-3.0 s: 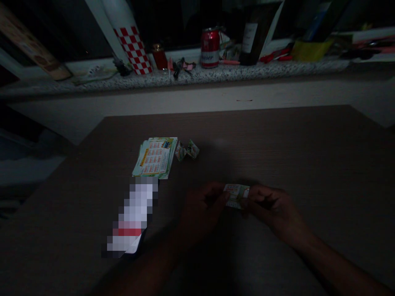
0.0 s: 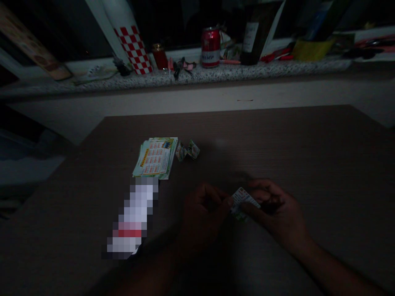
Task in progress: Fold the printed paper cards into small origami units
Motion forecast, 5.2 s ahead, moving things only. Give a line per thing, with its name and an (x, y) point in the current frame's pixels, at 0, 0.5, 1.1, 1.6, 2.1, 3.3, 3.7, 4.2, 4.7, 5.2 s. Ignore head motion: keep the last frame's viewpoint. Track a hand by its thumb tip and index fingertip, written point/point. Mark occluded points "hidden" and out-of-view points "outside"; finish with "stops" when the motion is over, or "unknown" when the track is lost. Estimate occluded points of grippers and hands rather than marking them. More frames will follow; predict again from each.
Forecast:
small folded printed paper card: (243, 202) (241, 203) (238, 201) (245, 201) (243, 199) (246, 207) (237, 210) (243, 207) (238, 196) (237, 190)
left hand: (231, 199)/(217, 207) (229, 199)/(209, 204) (227, 196)/(205, 202) (234, 201)/(218, 204) (239, 205)/(218, 203) (236, 206)/(212, 201) (243, 211)/(232, 204) (228, 211)/(239, 205) (225, 203)/(231, 197) (228, 198)/(228, 199)
right hand: (242, 203)/(248, 189) (244, 200)/(257, 199) (247, 199)/(263, 202) (244, 202)/(258, 201) (244, 203)/(270, 210) (257, 197)/(246, 179) (245, 205)/(242, 195) (248, 199)/(248, 181) (251, 207)/(249, 198) (249, 199)/(251, 201)

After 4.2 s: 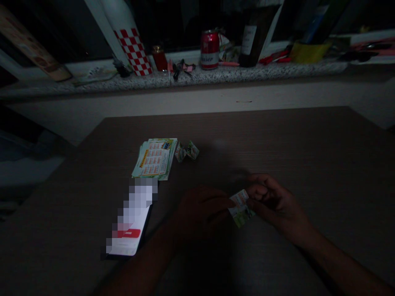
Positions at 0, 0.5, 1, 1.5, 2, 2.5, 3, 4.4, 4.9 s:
small folded printed paper card: (241, 207) (237, 197) (235, 191) (237, 194) (237, 202) (235, 209) (235, 201) (243, 212) (242, 208)
left hand: (226, 212)/(238, 206) (223, 204)/(230, 197) (226, 198)/(227, 199) (231, 198)/(224, 205) (235, 208)/(226, 201) (233, 204)/(234, 208) (229, 198)/(230, 199) (239, 208)/(238, 210) (236, 203)/(235, 204)
right hand: (247, 199)/(247, 182) (249, 207)/(248, 198) (247, 199)/(250, 201) (246, 197)/(253, 206) (244, 205)/(254, 212) (243, 206)/(250, 211) (241, 204)/(243, 204) (252, 202)/(261, 231) (240, 218)/(253, 242)

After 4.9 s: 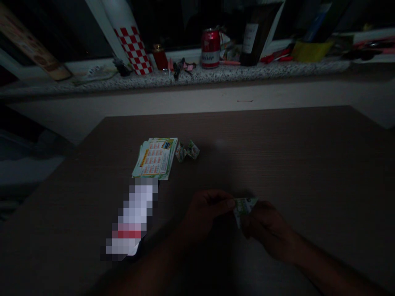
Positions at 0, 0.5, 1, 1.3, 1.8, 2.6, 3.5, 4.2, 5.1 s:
small folded printed paper card: (243, 208) (243, 206) (238, 205) (236, 210) (243, 211) (248, 209) (235, 201) (235, 201) hidden
left hand: (237, 204)/(236, 205) (237, 202)/(235, 203) (234, 200)/(232, 200) (232, 202)/(231, 203) (235, 202)/(232, 206) (236, 205)/(235, 212) (228, 195)/(227, 204) (235, 209)/(235, 209) (234, 217)/(233, 217)
right hand: (241, 218)/(254, 243) (238, 222)/(257, 239) (237, 222)/(251, 237) (240, 214)/(239, 222) (241, 210)/(238, 209) (239, 207)/(243, 208) (241, 203)/(239, 208) (240, 205)/(240, 209) (240, 218)/(238, 224)

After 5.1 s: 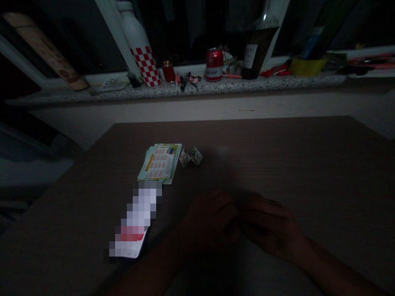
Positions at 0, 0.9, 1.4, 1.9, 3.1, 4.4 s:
small folded printed paper card: hidden (233, 214) (235, 212) (239, 205) (238, 207) (252, 224)
left hand: (236, 221)/(234, 221) (228, 219)/(226, 214) (226, 214)/(230, 215) (226, 210)/(228, 209) (238, 218)/(242, 205) (247, 218)/(246, 217)
right hand: (242, 222)/(240, 228) (242, 221)/(238, 220) (243, 216)/(241, 217) (244, 208)/(243, 208) (245, 213)/(236, 203) (244, 217)/(247, 220)

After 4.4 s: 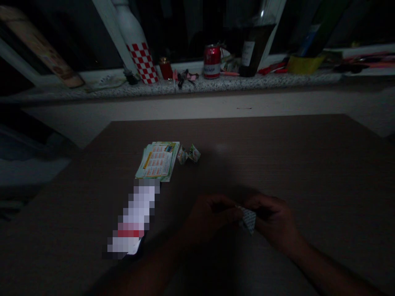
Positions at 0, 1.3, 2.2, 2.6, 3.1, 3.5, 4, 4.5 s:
small folded printed paper card: (248, 219) (238, 202) (238, 207) (239, 204) (238, 209) (238, 212) stops
left hand: (243, 213)/(242, 213) (234, 214)/(240, 210) (238, 208)/(238, 207) (235, 203)/(237, 203) (235, 205)/(237, 207) (234, 207)/(238, 211) (235, 209)/(236, 211) (234, 206)/(230, 220)
right hand: (241, 212)/(244, 216) (245, 215)/(241, 212) (240, 214)/(240, 201) (242, 210)/(238, 211) (241, 211)/(239, 215) (240, 212)/(239, 220) (240, 211)/(237, 216) (243, 212)/(243, 226)

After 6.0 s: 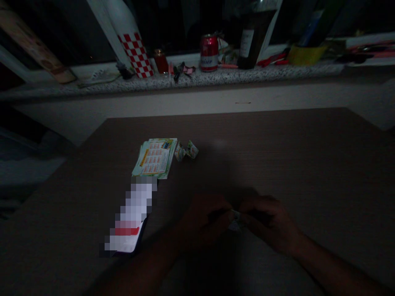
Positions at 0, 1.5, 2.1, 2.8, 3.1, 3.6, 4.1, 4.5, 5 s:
small folded printed paper card: (236, 221) (238, 223) (240, 212) (241, 228) (240, 217) (240, 214) (240, 210) (240, 207) (242, 202)
left hand: (234, 215)/(232, 225) (237, 209)/(226, 224) (237, 207)/(230, 226) (239, 215)/(231, 230) (237, 208)/(227, 227) (237, 207)/(226, 226) (236, 203)/(229, 222) stops
right hand: (239, 215)/(241, 225) (239, 210)/(254, 229) (243, 207)/(249, 227) (242, 213)/(257, 233) (244, 208)/(254, 229) (243, 206)/(253, 229) (243, 206)/(250, 226) (245, 206)/(248, 229) (245, 203)/(248, 225)

